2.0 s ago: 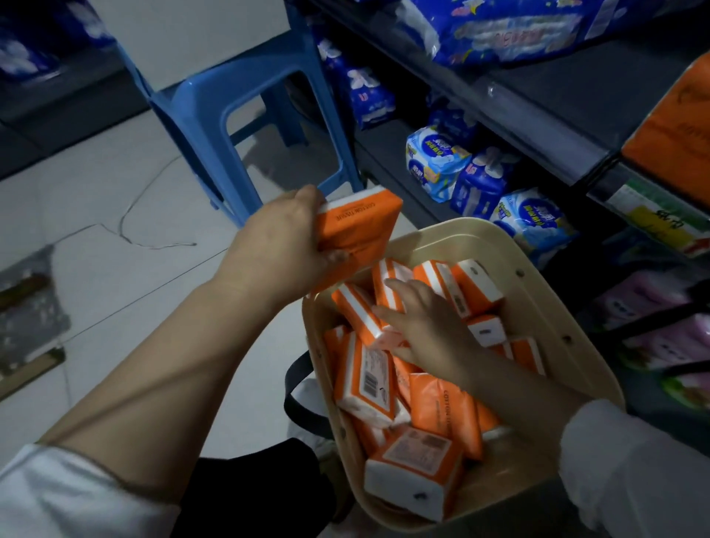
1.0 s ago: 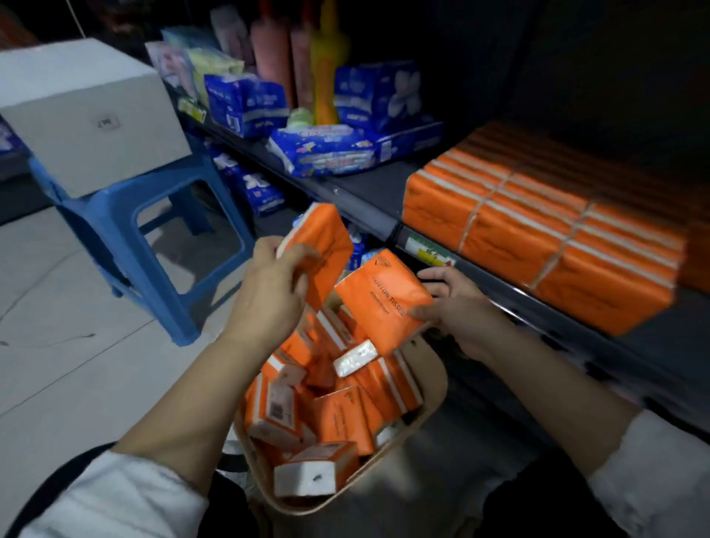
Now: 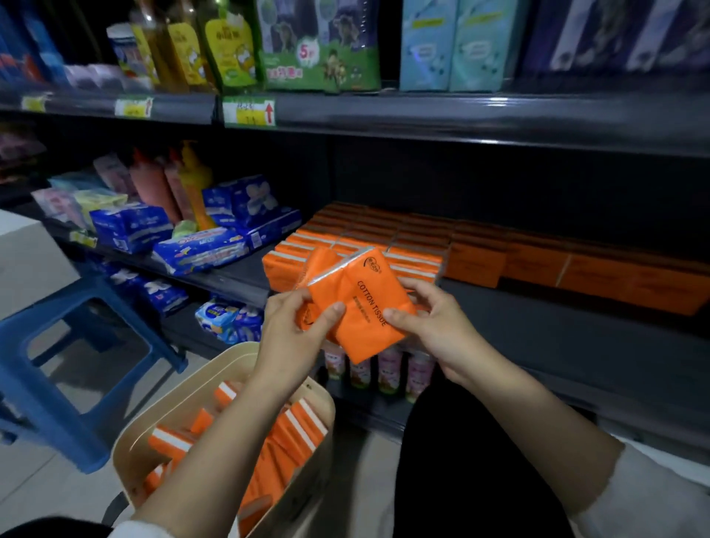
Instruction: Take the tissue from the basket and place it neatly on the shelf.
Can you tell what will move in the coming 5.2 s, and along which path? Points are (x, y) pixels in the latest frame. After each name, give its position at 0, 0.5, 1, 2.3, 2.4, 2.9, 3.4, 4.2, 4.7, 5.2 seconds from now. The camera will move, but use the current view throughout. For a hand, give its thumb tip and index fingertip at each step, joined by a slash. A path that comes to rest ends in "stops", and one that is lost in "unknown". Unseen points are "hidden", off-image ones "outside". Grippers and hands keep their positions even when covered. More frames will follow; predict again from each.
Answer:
orange tissue pack: (324, 283) (393, 265) (391, 273) (500, 294) (508, 291) (472, 282) stops
orange tissue pack: (362, 303) (503, 275) (471, 265) (483, 252) (483, 252) (483, 252) (483, 252) hidden hidden hidden
left hand: (338, 303)/(326, 295) (392, 268)/(395, 249) (386, 272)/(388, 258) (450, 281)/(441, 254) (432, 285)/(423, 266) (396, 301)/(419, 267) (394, 301)/(418, 266) (270, 370)/(270, 345) (187, 408)/(185, 390) (162, 391)/(163, 374)
right hand: (379, 312)/(387, 279) (515, 280)/(525, 257) (489, 263)/(486, 242) (518, 297)/(525, 273) (524, 294)/(538, 275) (487, 289)/(505, 274) (487, 287)/(498, 276) (376, 318)/(377, 301) (278, 372)/(281, 359) (204, 434)/(211, 403)

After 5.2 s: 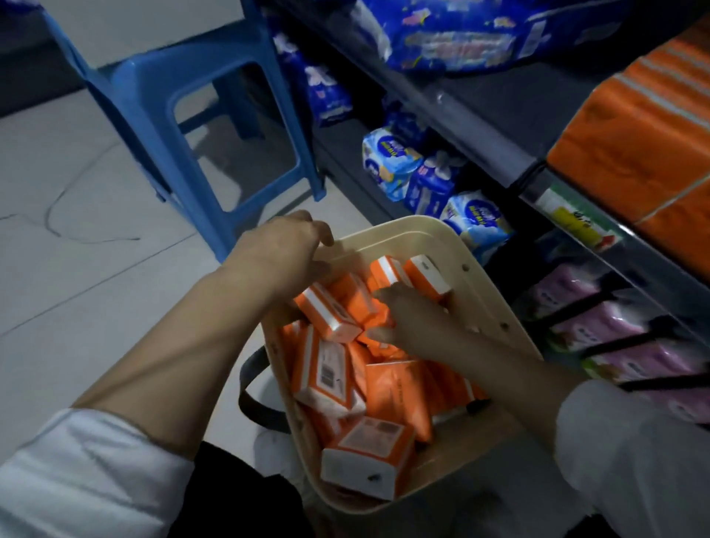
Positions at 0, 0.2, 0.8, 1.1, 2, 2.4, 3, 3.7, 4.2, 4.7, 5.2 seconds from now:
orange tissue pack: (327, 313) (321, 308) (334, 291) (327, 261) (319, 251) (320, 209) (543, 256) outside outside outside outside
orange tissue pack: (392, 277) (392, 277) (394, 284) (396, 287) (404, 266) (431, 234) outside outside outside outside outside
left hand: (332, 261)/(334, 233) (309, 262)/(312, 230) (311, 296)/(324, 233) (321, 270)/(303, 226) (315, 243)/(294, 207) (309, 202)/(290, 141) (598, 318)/(634, 243) outside outside outside outside
right hand: (361, 332)/(372, 288) (313, 334)/(324, 287) (360, 283)/(344, 265) (381, 285)/(386, 253) (408, 271)/(415, 264) (458, 259)/(456, 242) outside outside outside outside outside

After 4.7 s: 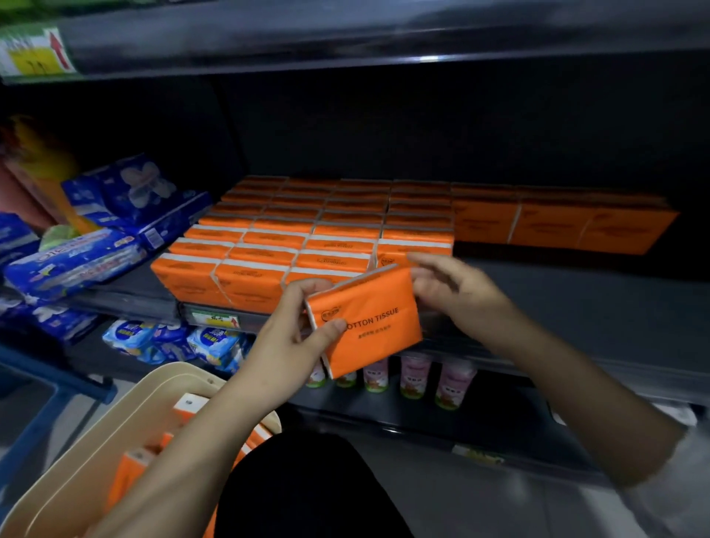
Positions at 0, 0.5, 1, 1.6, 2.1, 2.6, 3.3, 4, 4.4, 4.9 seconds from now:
orange tissue pack: (365, 319) (447, 289) (408, 285) (413, 273) stops
orange tissue pack: (198, 453) (198, 453) (198, 453) (198, 453) (198, 453) (196, 455) (191, 433) outside (19, 485) (4, 469)
orange tissue pack: outside outside outside outside outside outside outside outside (145, 525) (124, 464)
left hand: (343, 318)/(334, 288) (353, 320)/(332, 260) (334, 310)/(333, 265) (191, 399)/(184, 362) (58, 499)/(39, 476) outside/(88, 508) (74, 502)/(70, 445) outside outside outside
right hand: (408, 286)/(400, 255) (466, 305)/(479, 273) (427, 294)/(441, 272) (394, 326)/(403, 300) (169, 432)/(176, 389) (166, 468)/(167, 438) (161, 436)/(165, 413) outside (112, 536)/(131, 495) (135, 453)/(124, 432)

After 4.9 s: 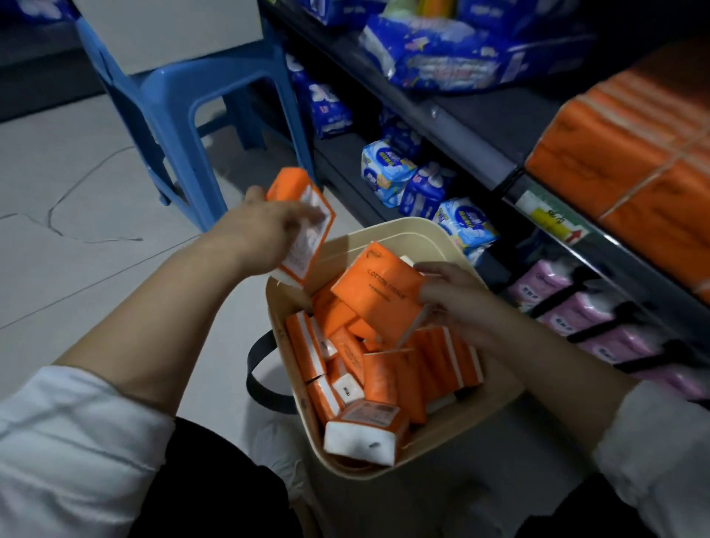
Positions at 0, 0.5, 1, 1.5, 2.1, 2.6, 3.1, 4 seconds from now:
orange tissue pack: (300, 226) (411, 230) (533, 255) outside outside outside outside outside
orange tissue pack: (382, 293) (483, 263) (659, 291) outside outside outside stops
left hand: (300, 217)/(324, 200) (455, 267)/(450, 267) (652, 325)/(595, 261) outside outside outside outside outside
right hand: (416, 298)/(406, 269) (533, 291)/(520, 242) outside outside outside outside outside outside

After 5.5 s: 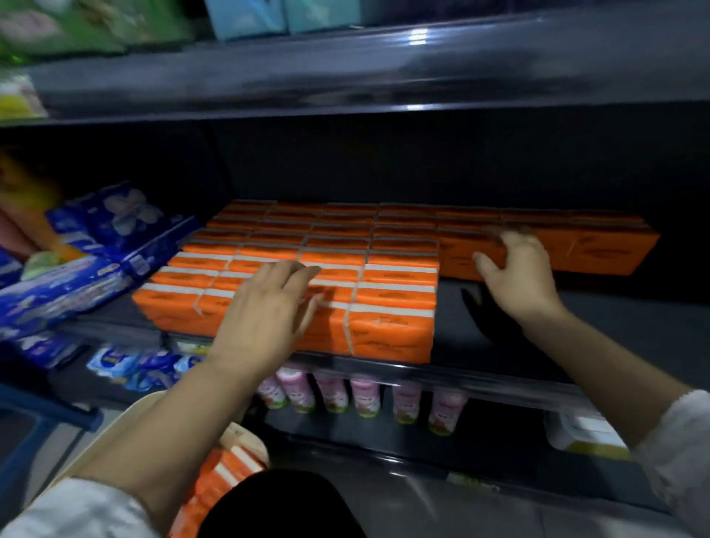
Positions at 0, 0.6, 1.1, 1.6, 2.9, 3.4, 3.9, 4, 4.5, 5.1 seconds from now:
orange tissue pack: (169, 454) (169, 454) (169, 454) (176, 453) outside outside outside outside (88, 419) (367, 301)
orange tissue pack: (107, 528) (107, 528) (107, 528) (107, 528) (95, 534) (34, 501) (16, 444) (16, 444) (113, 445) (510, 277)
left hand: (318, 297)/(312, 276) outside/(18, 508) (17, 482)/(17, 456) (3, 487)/outside outside outside outside outside (131, 443)/(128, 400) (369, 296)/(357, 262)
right hand: (477, 251)/(486, 224) (154, 434)/(149, 403) (169, 450)/(175, 420) (173, 456)/(180, 429) (117, 530)/(139, 502) (97, 483)/(84, 483) (109, 413)/(96, 404) (119, 407)/(103, 396) (224, 388)/(225, 350) (522, 277)/(530, 273)

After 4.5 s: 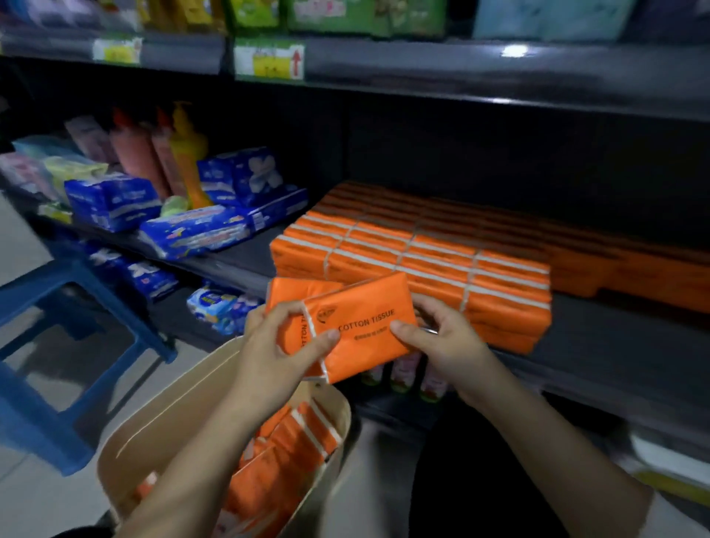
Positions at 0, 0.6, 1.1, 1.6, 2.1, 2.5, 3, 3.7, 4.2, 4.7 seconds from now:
orange tissue pack: (297, 316) (513, 278) (503, 284) (514, 276) (587, 290) (635, 300) (581, 292) (577, 295) (577, 295) hidden
orange tissue pack: (362, 327) outside (610, 271) (625, 259) (625, 259) (625, 259) (625, 259) (625, 259) hidden hidden
left hand: (339, 339)/(321, 311) (515, 275)/(511, 243) (501, 277)/(489, 246) (514, 275)/(486, 222) (595, 295)/(559, 232) (521, 314)/(521, 267) (508, 316)/(506, 268) (477, 315)/(483, 280) (222, 393)/(215, 373) (194, 413)/(187, 395)
right hand: (388, 321)/(388, 293) (676, 282)/(670, 285) (598, 290)/(615, 284) (621, 283)/(638, 280) (619, 274)/(607, 248) (675, 305)/(668, 289) (600, 302)/(615, 290) (622, 317)/(632, 303) (349, 325)/(345, 313) (259, 402)/(263, 389)

